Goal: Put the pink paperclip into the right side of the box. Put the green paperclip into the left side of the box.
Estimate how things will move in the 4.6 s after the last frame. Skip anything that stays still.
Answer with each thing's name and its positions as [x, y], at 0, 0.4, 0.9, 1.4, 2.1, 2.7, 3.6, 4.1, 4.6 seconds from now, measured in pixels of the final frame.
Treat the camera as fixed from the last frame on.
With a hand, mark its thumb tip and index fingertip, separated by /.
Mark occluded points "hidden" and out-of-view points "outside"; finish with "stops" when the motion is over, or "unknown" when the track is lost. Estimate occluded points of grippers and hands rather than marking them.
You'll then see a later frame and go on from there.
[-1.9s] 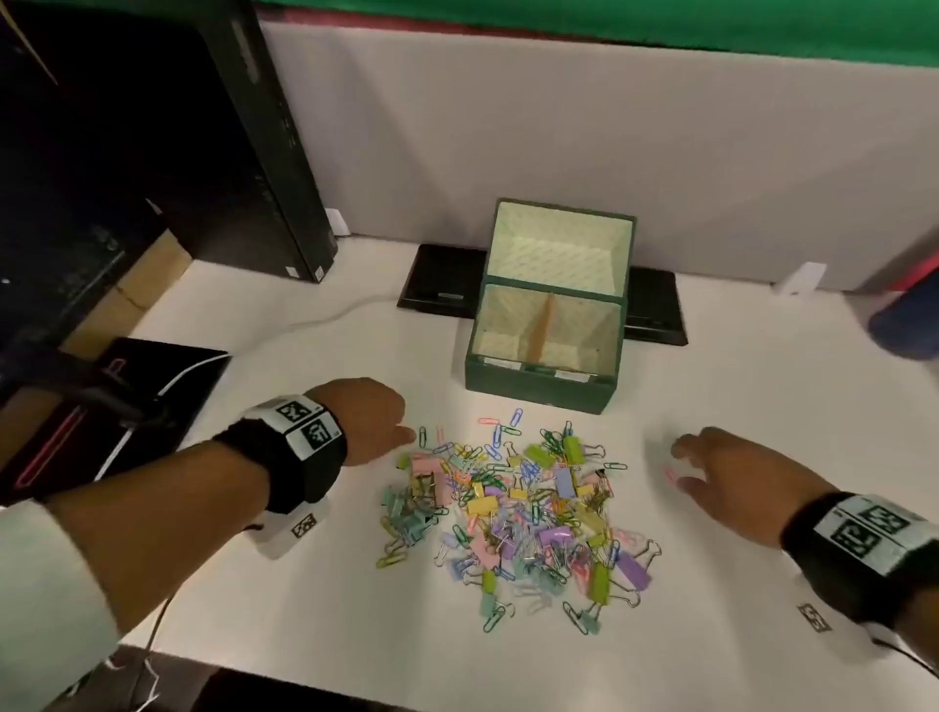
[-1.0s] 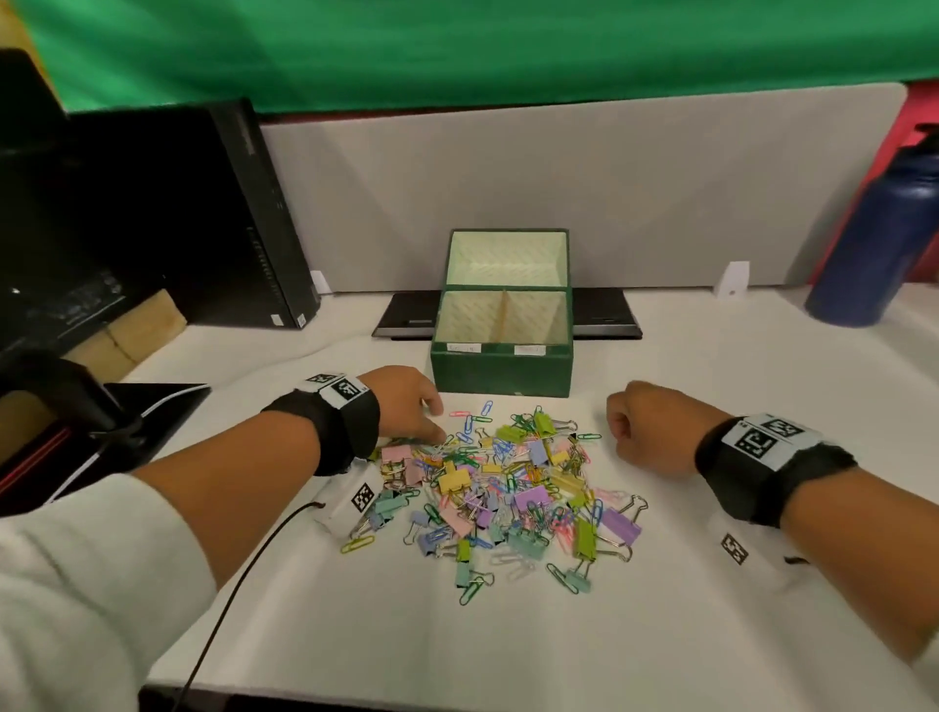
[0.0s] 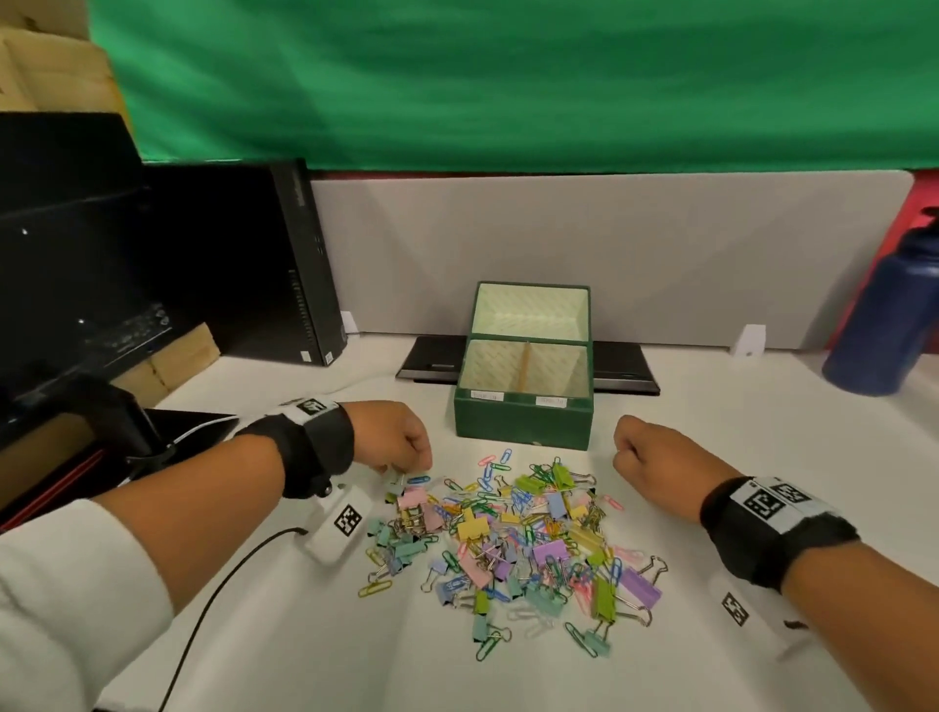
pink paperclip: [486, 460] [486, 460] [486, 460] [486, 460] [486, 460] hidden hidden [419, 468] [536, 363]
green paperclip: [597, 443] [591, 410] [583, 370] [557, 358] [547, 358] hidden hidden hidden hidden
left hand: [420, 459]/[428, 464] [446, 474]/[465, 476] [470, 404]/[479, 393] [516, 382]/[523, 368] [465, 387]/[473, 385] [448, 465]/[470, 475] [417, 479]/[427, 465] [416, 454]/[418, 460] [533, 360]/[528, 367]
right hand: [616, 450]/[628, 459] [610, 469]/[614, 469] [585, 361]/[573, 362] [565, 351]/[550, 352] [536, 364]/[524, 362] [487, 475]/[478, 458] [440, 434]/[444, 437] [458, 470]/[462, 467] [573, 369]/[563, 367]

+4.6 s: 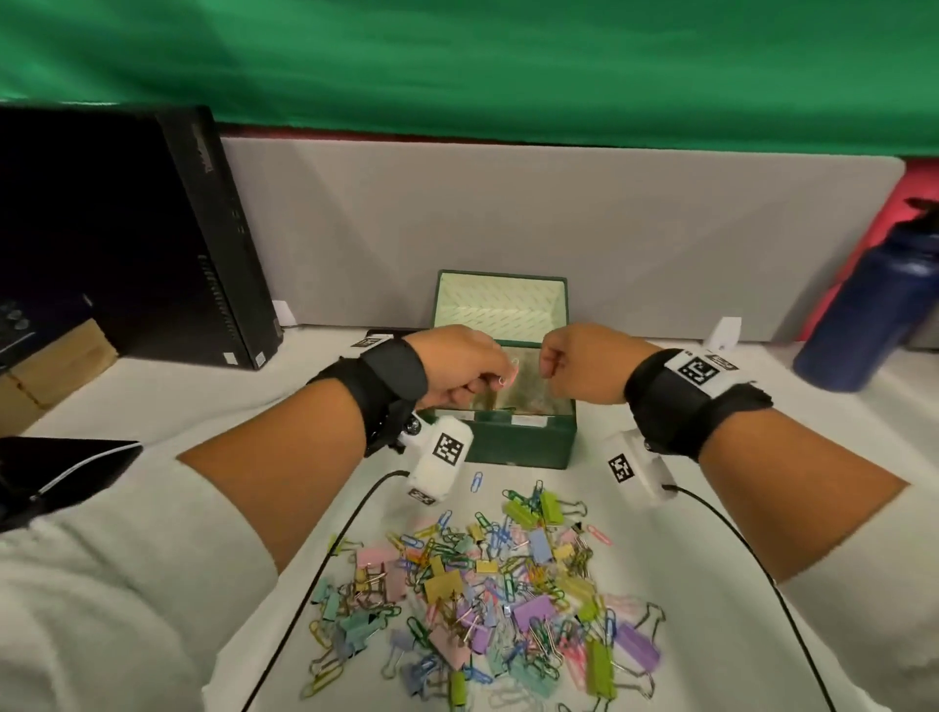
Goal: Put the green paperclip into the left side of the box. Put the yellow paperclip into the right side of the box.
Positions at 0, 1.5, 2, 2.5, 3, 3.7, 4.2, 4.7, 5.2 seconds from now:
blue paperclip: [475, 480] [475, 480] [473, 488] [488, 464] hidden hidden hidden hidden hidden
left hand: [510, 377]/[504, 384] [316, 461]/[329, 463] [396, 492]/[405, 493] [401, 510]/[402, 515] [411, 534]/[417, 508] [439, 441]/[434, 453] [523, 373]/[521, 380] [526, 380]/[531, 383] [521, 527]/[510, 501]
right hand: [554, 383]/[543, 380] [529, 463]/[529, 488] [493, 474]/[478, 477] [479, 462]/[475, 455] [498, 522]/[514, 527] [525, 392]/[528, 397] [561, 360]/[540, 361] [553, 497]/[546, 488] [575, 501]/[579, 500]

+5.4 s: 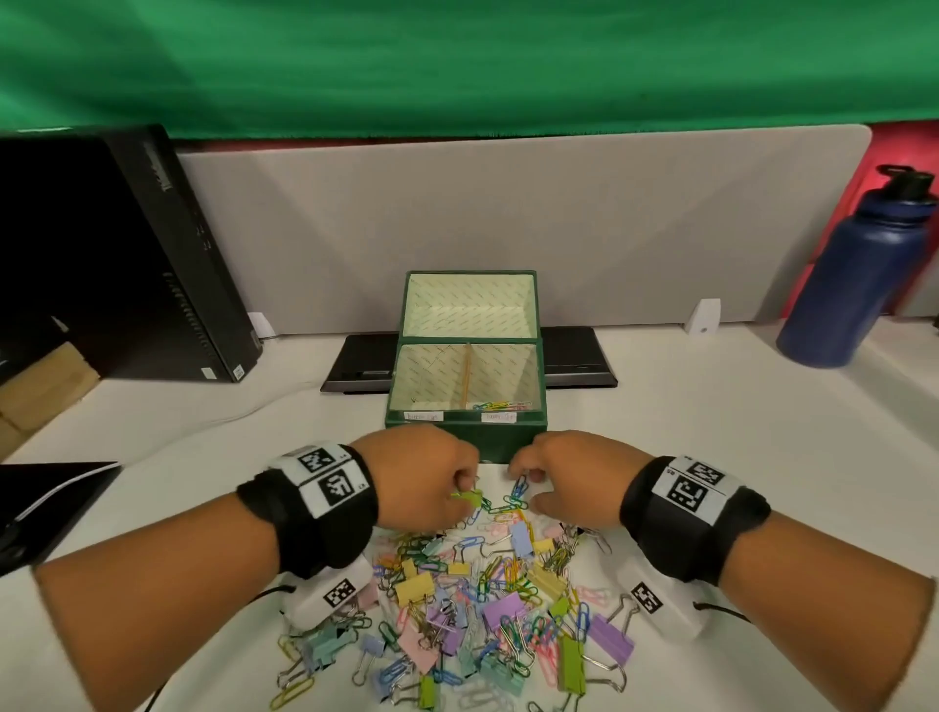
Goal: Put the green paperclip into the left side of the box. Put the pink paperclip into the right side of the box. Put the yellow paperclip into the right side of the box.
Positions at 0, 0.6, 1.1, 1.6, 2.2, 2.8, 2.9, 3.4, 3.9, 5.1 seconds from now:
lime green binder clip: [469, 499] [420, 508] [381, 516] stops
pale pink paperclip: hidden hidden hidden hidden hidden [446, 496] [446, 470] [433, 463] [457, 477] hidden
left hand: [472, 503]/[458, 489] [496, 522]/[512, 501] [457, 480]/[458, 468] [486, 372]/[485, 345] [474, 542]/[479, 501] [442, 505]/[451, 495] [437, 490]/[448, 480] [442, 479]/[421, 480] [430, 512]/[440, 498] [497, 381]/[501, 391]
right hand: [525, 499]/[505, 477] [532, 451]/[535, 449] [527, 495]/[510, 492] [484, 520]/[488, 521] [499, 374]/[469, 355] [514, 494]/[502, 505] [512, 490]/[494, 494] [493, 514]/[495, 515] [483, 467]/[485, 464] [560, 511]/[530, 505]

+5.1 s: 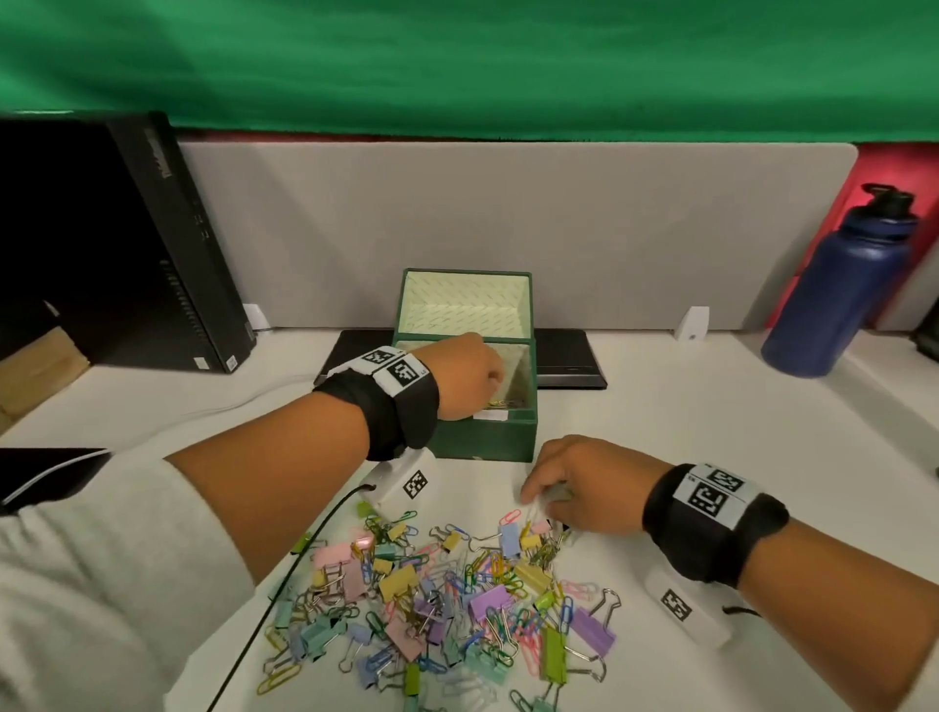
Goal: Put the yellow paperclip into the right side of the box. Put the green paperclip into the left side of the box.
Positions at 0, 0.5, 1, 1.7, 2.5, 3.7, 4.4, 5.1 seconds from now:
left hand: [490, 378]/[492, 389] [462, 527]/[464, 514] [467, 527]/[464, 527] [465, 535]/[465, 541] [475, 501]/[463, 507] [342, 447]/[369, 448] [293, 533]/[322, 514] [369, 517]/[381, 509]
right hand: [546, 507]/[518, 501] [541, 486]/[538, 485] [512, 517]/[504, 512] [594, 425]/[583, 419] [536, 523]/[537, 528] [480, 381]/[474, 355] [412, 511]/[412, 514] [408, 522]/[393, 523]

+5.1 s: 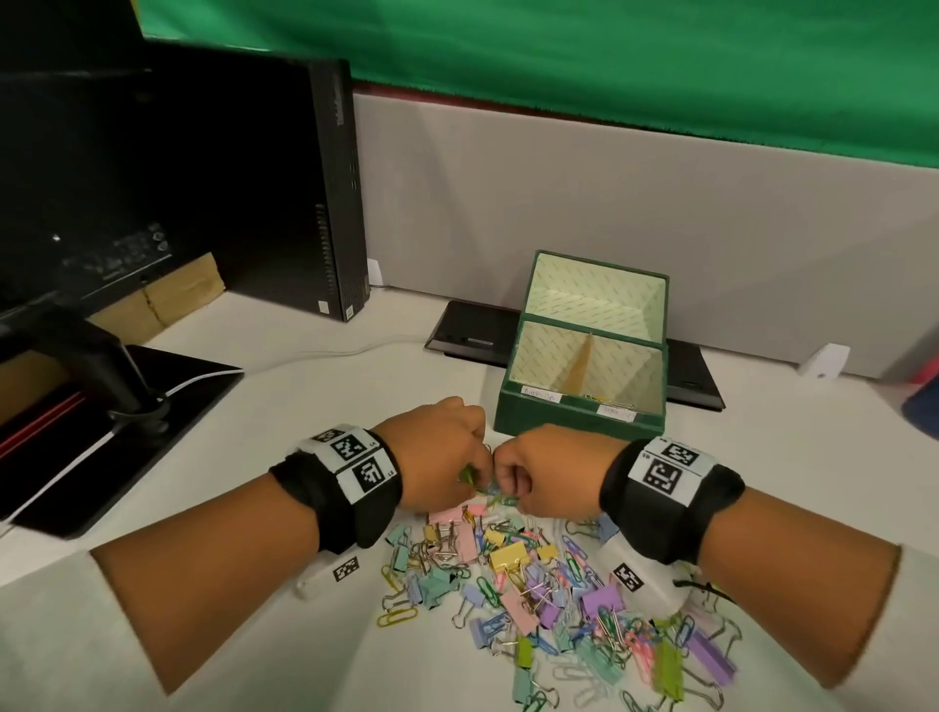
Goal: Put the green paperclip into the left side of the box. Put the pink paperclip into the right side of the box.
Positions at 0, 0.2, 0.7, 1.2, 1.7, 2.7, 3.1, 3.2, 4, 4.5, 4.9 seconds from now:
lime green binder clip: [469, 476] [469, 476] [469, 476] [469, 476] [470, 469] [472, 456] hidden hidden hidden hidden hidden
pink paperclip: hidden hidden [457, 489] [457, 489] hidden hidden [598, 347] [626, 353] hidden hidden hidden
left hand: [486, 487]/[494, 482] [478, 479]/[479, 479] [442, 414]/[440, 404] [446, 432]/[445, 434] [476, 480]/[478, 492] [458, 468]/[455, 470] [597, 353]/[593, 358] [620, 353]/[620, 359] [609, 377]/[651, 364] [603, 552]/[597, 528] [589, 544]/[594, 529]
right hand: [521, 501]/[507, 498] [536, 476]/[518, 472] [527, 480]/[479, 474] [523, 482]/[524, 482] [627, 380]/[624, 377] [533, 496]/[524, 490] [626, 406]/[614, 397] [658, 376]/[652, 364] [705, 486]/[685, 491] [660, 526]/[652, 535] [647, 536]/[624, 506]

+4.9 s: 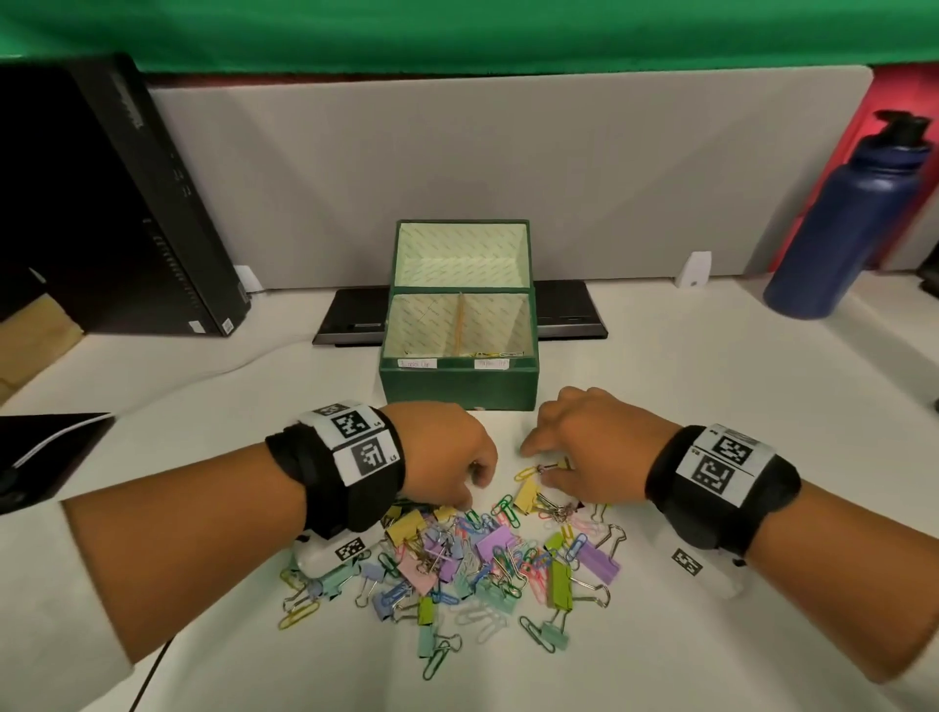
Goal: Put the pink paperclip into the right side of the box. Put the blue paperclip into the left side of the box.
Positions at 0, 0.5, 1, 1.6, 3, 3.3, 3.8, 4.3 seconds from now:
light blue binder clip: [496, 471] [489, 465] [482, 459] hidden hidden [484, 457] stops
left hand: [481, 493]/[487, 478] [479, 506]/[486, 490] [459, 451]/[480, 450] [486, 519]/[488, 501] [513, 509]/[516, 495] [485, 478]/[472, 477] [437, 488]/[424, 475] [455, 432]/[445, 418]
right hand: [534, 471]/[515, 449] [544, 460]/[543, 466] [544, 464]/[529, 466] [541, 463]/[530, 473] [587, 482]/[570, 469] [540, 492]/[518, 499] [524, 413]/[508, 402] [529, 345]/[519, 345]

